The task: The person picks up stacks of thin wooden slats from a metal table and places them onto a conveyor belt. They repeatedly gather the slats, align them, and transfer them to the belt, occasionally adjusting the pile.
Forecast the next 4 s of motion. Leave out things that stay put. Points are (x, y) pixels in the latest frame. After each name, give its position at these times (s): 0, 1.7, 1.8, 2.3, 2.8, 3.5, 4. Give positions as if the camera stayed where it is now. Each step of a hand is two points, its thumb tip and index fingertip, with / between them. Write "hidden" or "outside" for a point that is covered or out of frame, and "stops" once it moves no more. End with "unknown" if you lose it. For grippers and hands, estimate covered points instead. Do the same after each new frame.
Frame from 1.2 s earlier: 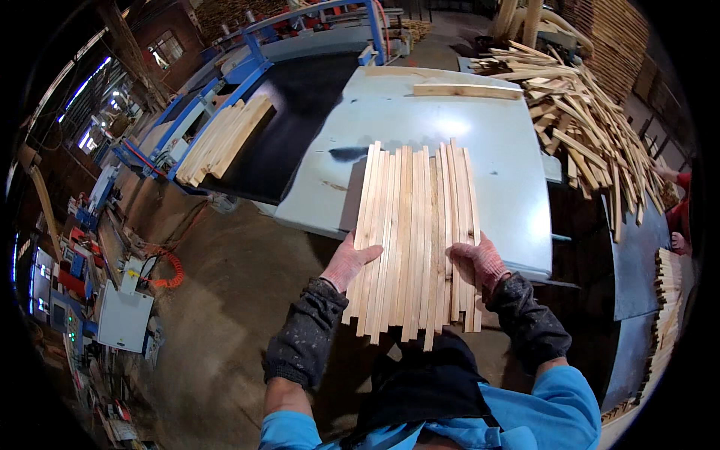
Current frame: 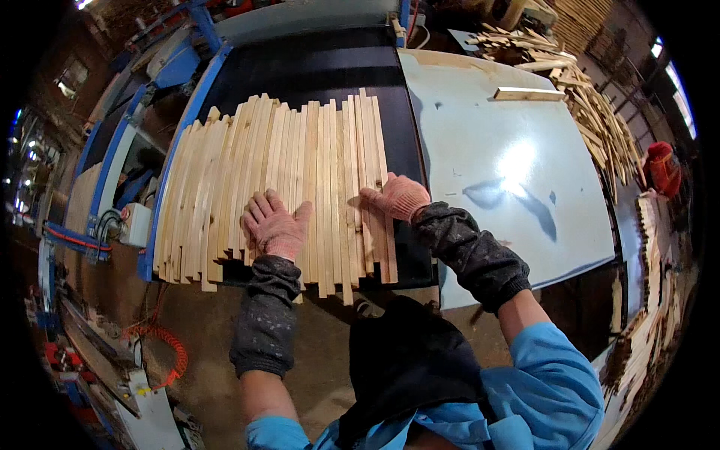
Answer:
bundle of wooden slats: (326, 197) (305, 182) (305, 182) (305, 182) hidden hidden hidden
few wooden slats: hidden (344, 234) (352, 236) (545, 256) (628, 321) (639, 333) (589, 401)
left hand: (304, 204)/(264, 191) (349, 220)/(349, 213) (350, 224)/(351, 216) (406, 258)/(376, 223) (552, 294)/(540, 258) (593, 345)/(606, 324) (587, 327)/(586, 322)
right hand: (362, 193)/(388, 188) (330, 295)/(341, 257) (328, 299)/(340, 259) (397, 295)/(400, 260) (533, 327)/(540, 298) (585, 335)/(589, 341) (570, 387)/(564, 390)

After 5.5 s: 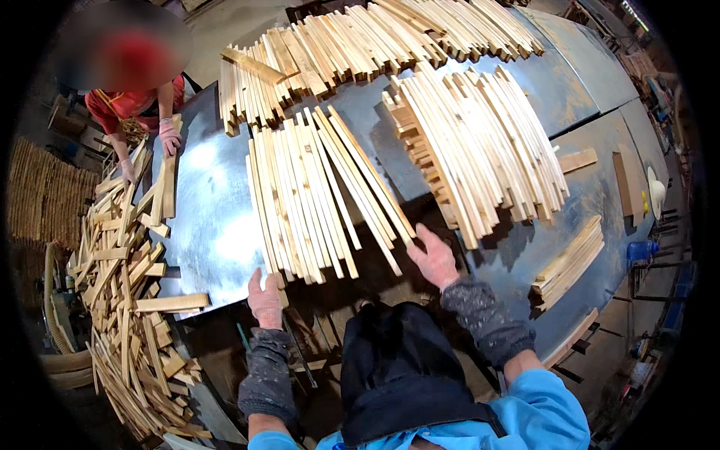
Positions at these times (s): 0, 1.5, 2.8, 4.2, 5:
bundle of wooden slats: (317, 197) (341, 272) outside outside outside
left hand: (273, 277)/(261, 268) (328, 313)/(306, 292) outside outside outside
right hand: (412, 249)/(422, 229) (397, 282)/(405, 250) outside outside outside

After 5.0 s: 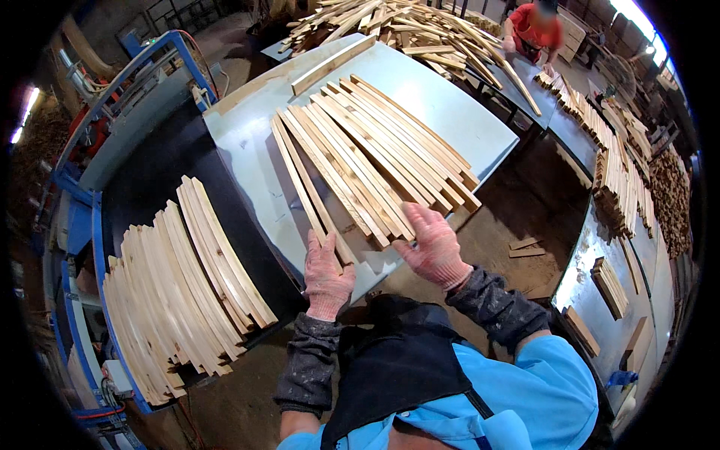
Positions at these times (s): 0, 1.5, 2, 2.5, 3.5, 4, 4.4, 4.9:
bundle of wooden slats: (374, 160) (377, 161) (392, 142) stops
small bundle of wooden slats: hidden hidden (338, 178) (276, 214) (256, 232) (187, 132) stops
wooden slat: hidden hidden hidden hidden (268, 218) (288, 215) (296, 190) (333, 165)
left hand: (351, 265)/(333, 233) (394, 252)/(378, 214) (380, 256)/(366, 221) (342, 291)/(304, 261) (161, 375)/(142, 374) (124, 366)/(109, 366) (126, 359)/(111, 355) (296, 262)/(286, 242)
right hand: (396, 246)/(403, 206) (495, 175)/(502, 151) (406, 248)/(407, 215) (288, 227)/(300, 208) (266, 210)/(272, 209) (293, 200)/(294, 191) (330, 212)/(330, 197) (351, 207)/(346, 186)

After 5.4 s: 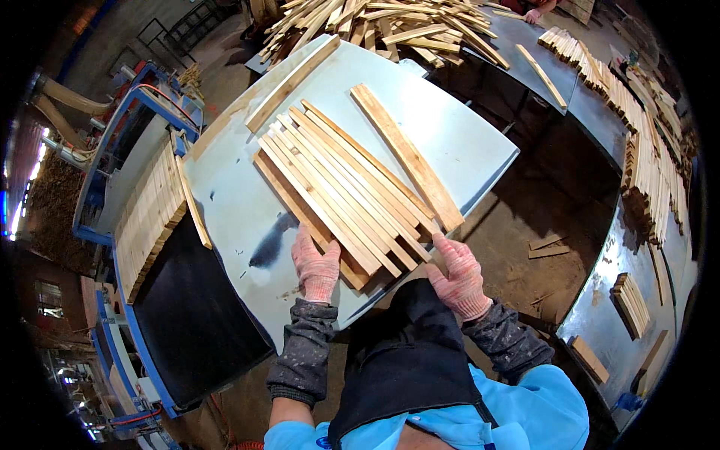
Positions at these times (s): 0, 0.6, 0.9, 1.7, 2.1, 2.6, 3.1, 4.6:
bundle of wooden slats: (343, 189) (336, 192) (344, 186) (324, 199) (319, 206) (311, 204) (311, 207) (298, 225)
wooden slat: (192, 202) (192, 202) (194, 199) (280, 213) hidden hidden hidden hidden
wooden slat: hidden hidden hidden (335, 187) (337, 187) (423, 117) (421, 136) (421, 136)
left hand: (331, 243)/(301, 226) (281, 240)/(260, 232) (217, 235)/(202, 234) (313, 286)/(306, 276) (316, 282)/(304, 269) (315, 274)/(308, 262) (316, 271)/(302, 254) (309, 294)/(291, 276)
right hand: (428, 270)/(434, 239) (427, 271)/(425, 240) (437, 266)/(431, 242) (397, 294)/(384, 266) (392, 276)/(386, 263) (479, 203)/(481, 186) (420, 184)/(429, 156) (395, 194)/(401, 174)

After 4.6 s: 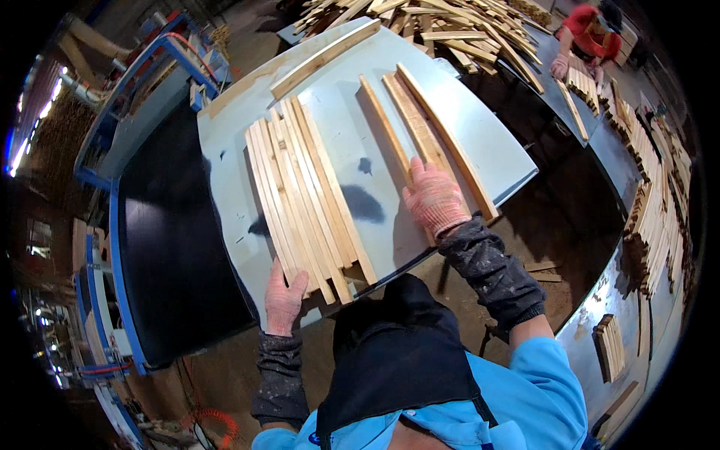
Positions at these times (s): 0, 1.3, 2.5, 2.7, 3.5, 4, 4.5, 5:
bundle of wooden slats: (306, 200) (176, 283) (132, 294) stops
wide wooden slat: (419, 129) (419, 129) (419, 129) (419, 129) (428, 146) (414, 150) (403, 152) (403, 159)
wooden slat: (450, 137) (450, 137) (450, 137) (450, 137) (450, 137) (450, 137) (440, 129) (410, 155)
wooden slat: (391, 146) (400, 158) (400, 158) (400, 158) (403, 157) (399, 156) stops
left hand: (304, 273)/(289, 252) (186, 321)/(171, 308) (209, 325)/(210, 312) (293, 321)/(294, 304) (431, 195)/(392, 166) (432, 184)/(384, 158) (426, 181)/(383, 157) (413, 181)/(389, 167)
right hand: (411, 187)/(420, 169) (187, 288)/(199, 271) (241, 323)/(252, 300) (349, 322)/(360, 298) (447, 230)/(467, 207) (438, 253)/(438, 230) (467, 203)/(475, 181) (439, 218)/(437, 203)

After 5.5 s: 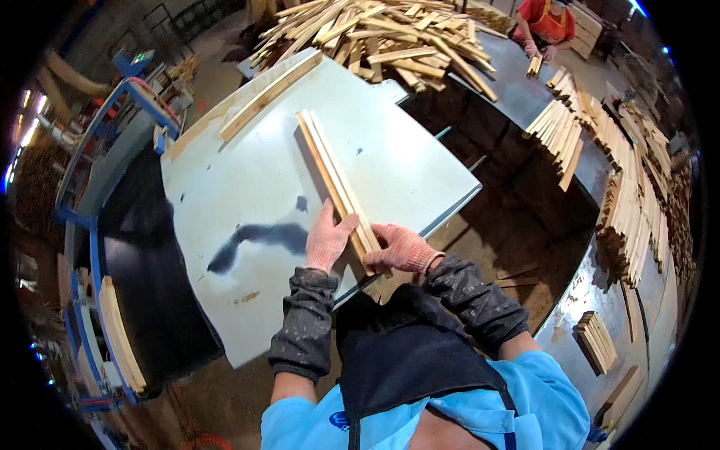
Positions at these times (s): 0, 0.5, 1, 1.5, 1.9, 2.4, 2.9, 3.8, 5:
wide wooden slat: (338, 189) (324, 192) (327, 195) (324, 196) (321, 197) (317, 198) (338, 198) (339, 200) (293, 203)
wooden slat: (347, 186) (331, 190) (334, 194) hidden hidden hidden (349, 199) (348, 201) (298, 204)
wooden slat: (331, 193) (316, 196) (320, 198) hidden hidden hidden (330, 201) (330, 203) (293, 203)
left hand: (353, 215)/(331, 200) (319, 226)/(314, 219) (329, 246)/(324, 233) (396, 234)/(393, 221) (477, 271)/(476, 261) (367, 229)/(367, 226) (340, 218)/(336, 211) (326, 210)/(334, 207) (303, 208)/(284, 183)
right hand: (362, 257)/(363, 243) (345, 245)/(336, 239) (348, 260)/(342, 240) (325, 253)/(324, 252) (371, 244)/(368, 235) (340, 260)/(340, 254) (358, 265)/(367, 239) (368, 220)/(368, 212) (414, 228)/(409, 214)

